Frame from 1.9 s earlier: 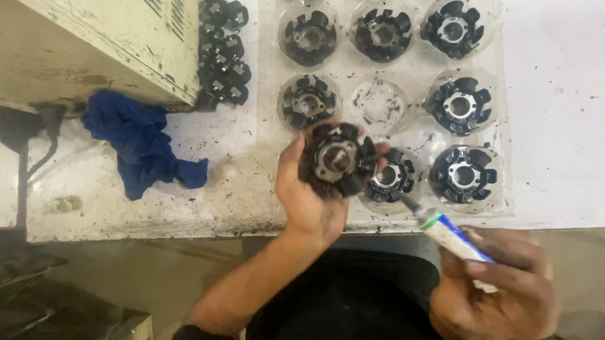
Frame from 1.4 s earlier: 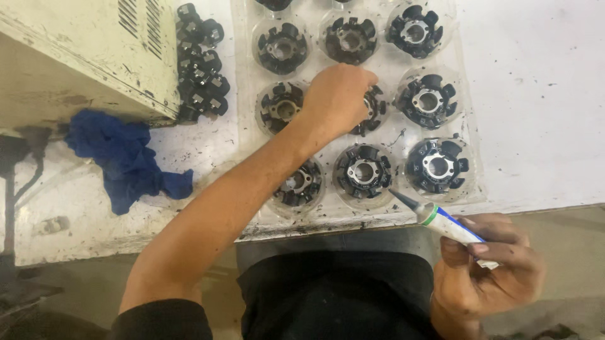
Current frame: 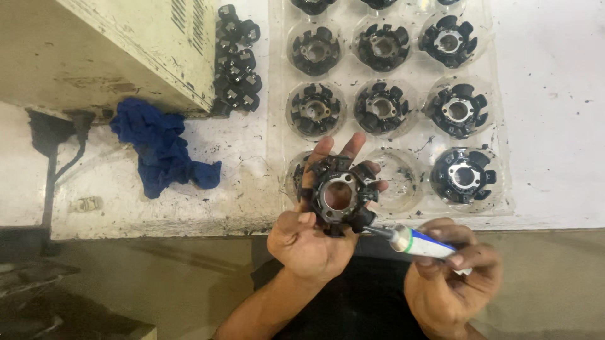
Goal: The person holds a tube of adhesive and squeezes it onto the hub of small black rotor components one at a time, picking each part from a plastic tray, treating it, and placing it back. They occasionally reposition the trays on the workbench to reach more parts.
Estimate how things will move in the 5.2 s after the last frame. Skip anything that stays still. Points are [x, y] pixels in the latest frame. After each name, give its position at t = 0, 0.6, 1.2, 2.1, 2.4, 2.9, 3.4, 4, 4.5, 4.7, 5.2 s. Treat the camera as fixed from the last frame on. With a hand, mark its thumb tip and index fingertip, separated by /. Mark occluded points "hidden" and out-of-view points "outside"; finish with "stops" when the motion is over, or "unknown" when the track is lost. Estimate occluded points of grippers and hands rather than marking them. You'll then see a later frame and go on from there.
blue and white adhesive tube: [423, 246] [425, 280] [427, 280] [433, 276] [435, 276] [432, 265] [573, 287] [562, 261] [463, 267] [452, 287] [437, 292]
black rotor with metal hub: [338, 195] [352, 220] [348, 218] [348, 217] [351, 216] [349, 200] [401, 189] [398, 180] stops
black rotor with metal hub: [463, 176] [463, 176] [463, 176] [463, 176] [463, 176] [463, 176] [463, 176] [479, 212] [375, 211] [381, 226] [378, 234]
left hand: [304, 215]/[334, 149] [344, 240]/[367, 206] [339, 220]/[366, 197] [311, 200]/[348, 177] [316, 196]/[352, 178] [310, 178]/[349, 165] [395, 174]/[405, 162] [500, 248]/[479, 212] [352, 232]/[372, 171] [356, 246]/[384, 204] [363, 249]/[390, 218]
right hand: [426, 259]/[448, 266] [421, 291]/[440, 309] [427, 292]/[447, 310] [426, 287]/[450, 309] [424, 287]/[454, 310] [436, 277]/[456, 297] [554, 305]/[576, 311] [567, 274]/[585, 287] [468, 277]/[497, 290] [449, 286]/[484, 312] [433, 301]/[457, 321]

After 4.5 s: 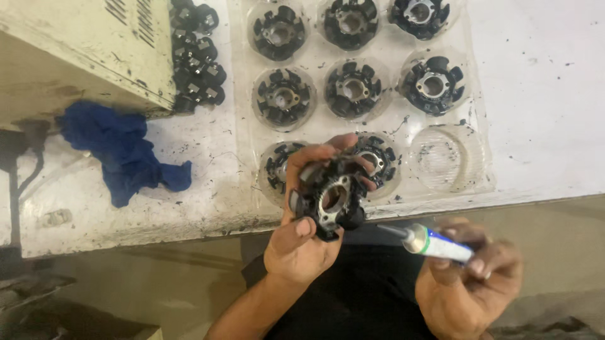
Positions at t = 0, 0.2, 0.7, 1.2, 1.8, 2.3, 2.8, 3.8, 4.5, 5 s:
blue and white adhesive tube: [441, 246] [431, 266] [417, 272] [419, 272] [435, 272] [429, 267] [440, 260] [551, 241] [460, 234] [438, 266]
black rotor with metal hub: [331, 197] [330, 215] [329, 224] [327, 216] [332, 213] [336, 212] [340, 198] [444, 155] stops
black rotor with metal hub: [432, 86] [432, 86] [432, 86] [432, 86] [432, 86] [432, 86] [432, 86] [432, 86] [348, 170] [325, 206]
left hand: [306, 222]/[332, 154] [308, 238]/[344, 188] [317, 240]/[352, 203] [311, 217]/[345, 194] [290, 203]/[327, 168] [298, 195]/[335, 173] [300, 177]/[341, 159] [470, 111]/[434, 92] [341, 205]/[338, 129] [317, 228]/[344, 186]
right hand: [445, 255]/[475, 266] [428, 265]/[463, 289] [415, 281]/[438, 300] [421, 279]/[441, 300] [420, 279]/[449, 295] [424, 268]/[447, 296] [442, 261]/[475, 289] [555, 253]/[570, 275] [456, 247]/[483, 261] [434, 260]/[463, 278]

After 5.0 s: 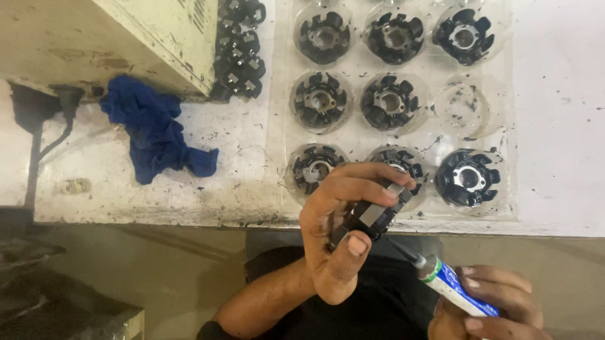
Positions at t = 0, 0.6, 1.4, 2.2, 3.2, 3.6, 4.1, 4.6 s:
blue and white adhesive tube: [452, 287] [438, 285] [441, 287] [449, 283] [510, 297] [515, 276] [480, 247] [467, 234]
black rotor with metal hub: [372, 213] [367, 216] [369, 216] [368, 210] [483, 98] [468, 105] stops
black rotor with metal hub: [322, 38] [322, 38] [322, 38] [322, 38] [322, 38] [322, 38] [322, 38] [343, 160]
left hand: [361, 234]/[385, 197] [362, 231]/[388, 198] [354, 216]/[381, 193] [334, 187]/[370, 173] [476, 72]/[477, 67] [425, 44]/[416, 33] [356, 50]/[320, 33] [333, 202]/[331, 112]
right hand: [447, 281]/[477, 302] [432, 296]/[453, 316] [440, 295]/[461, 321] [446, 274]/[470, 313] [507, 294]/[535, 329] [508, 274]/[541, 305] [483, 252]/[498, 276] [464, 241]/[487, 256]

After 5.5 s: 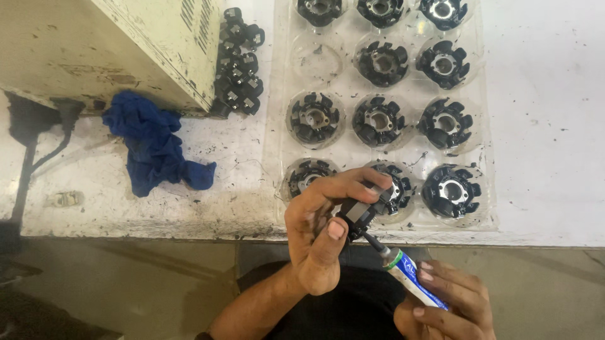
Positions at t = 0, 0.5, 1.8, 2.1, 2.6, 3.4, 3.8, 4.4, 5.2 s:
blue and white adhesive tube: [410, 277] [413, 277] [430, 279] [428, 278] [451, 273] [466, 259] [442, 249] [410, 283] [416, 286]
black rotor with metal hub: [354, 213] [354, 214] [358, 218] [357, 216] [325, 91] [318, 63] stops
black rotor with metal hub: [320, 8] [320, 8] [320, 8] [320, 8] [320, 8] [336, 2] [332, 151] [357, 222] [356, 221]
left hand: [339, 221]/[366, 199] [331, 209]/[365, 194] [328, 198]/[360, 182] [327, 193]/[362, 180] [302, 63]/[323, 61] [354, 8]/[332, 13] [303, 176]/[321, 117] [346, 235]/[366, 201] [330, 218]/[357, 193]
right hand: [405, 292]/[425, 306] [413, 288]/[430, 310] [427, 270]/[451, 307] [422, 271]/[449, 304] [444, 269]/[478, 296] [459, 271]/[481, 282] [437, 254]/[460, 272] [414, 290]/[430, 313] [415, 294]/[434, 316]

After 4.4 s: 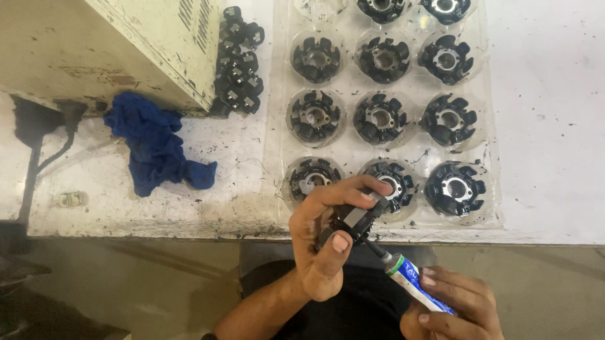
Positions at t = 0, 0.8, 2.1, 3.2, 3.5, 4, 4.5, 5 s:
blue and white adhesive tube: [412, 281] [418, 284] [452, 280] [420, 265] [466, 267] [409, 261] [413, 272] [414, 272]
black rotor with metal hub: [354, 219] [353, 218] [348, 180] [319, 5] stops
black rotor with metal hub: [384, 59] [384, 59] [384, 59] [384, 59] [395, 115] [354, 206] [356, 211] [354, 204]
left hand: [343, 233]/[365, 198] [328, 215]/[356, 189] [312, 156]/[350, 147] [397, 81]/[385, 58] [393, 134]/[379, 125] [329, 207]/[355, 178] [338, 210]/[369, 193] [327, 196]/[361, 186]
right hand: [416, 288]/[433, 312] [418, 293]/[436, 315] [446, 280]/[467, 293] [415, 276]/[437, 288] [464, 282]/[478, 287] [405, 269]/[433, 283] [412, 280]/[431, 300] [414, 279]/[433, 301]

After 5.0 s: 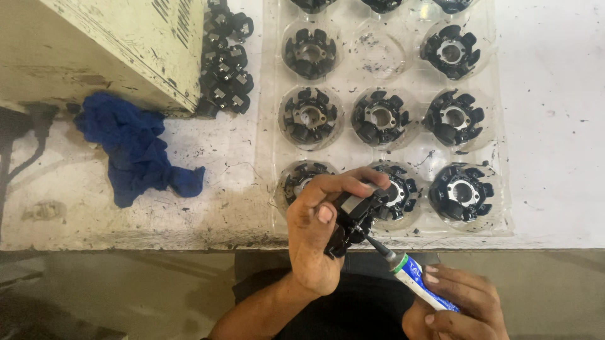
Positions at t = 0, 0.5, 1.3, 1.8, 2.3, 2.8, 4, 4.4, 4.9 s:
blue and white adhesive tube: [417, 280] [431, 276] [420, 273] [437, 261] [468, 263] [442, 253] [429, 286] [432, 289] [434, 291]
black rotor with metal hub: [354, 217] [346, 215] [348, 214] [378, 37] [382, 53] stops
black rotor with metal hub: [382, 3] [382, 3] [382, 3] [382, 3] [382, 3] [352, 172] [379, 212] [376, 213] [364, 216]
left hand: [323, 208]/[361, 193] [307, 204]/[337, 174] [312, 192]/[344, 175] [367, 3]/[370, 3] unknown
right hand: [417, 286]/[438, 311] [425, 279]/[455, 299] [420, 270]/[445, 302] [428, 259]/[462, 282] [461, 267]/[492, 282] [438, 261]/[470, 279] [426, 293]/[446, 314] [425, 308]/[449, 320] [432, 302]/[458, 319]

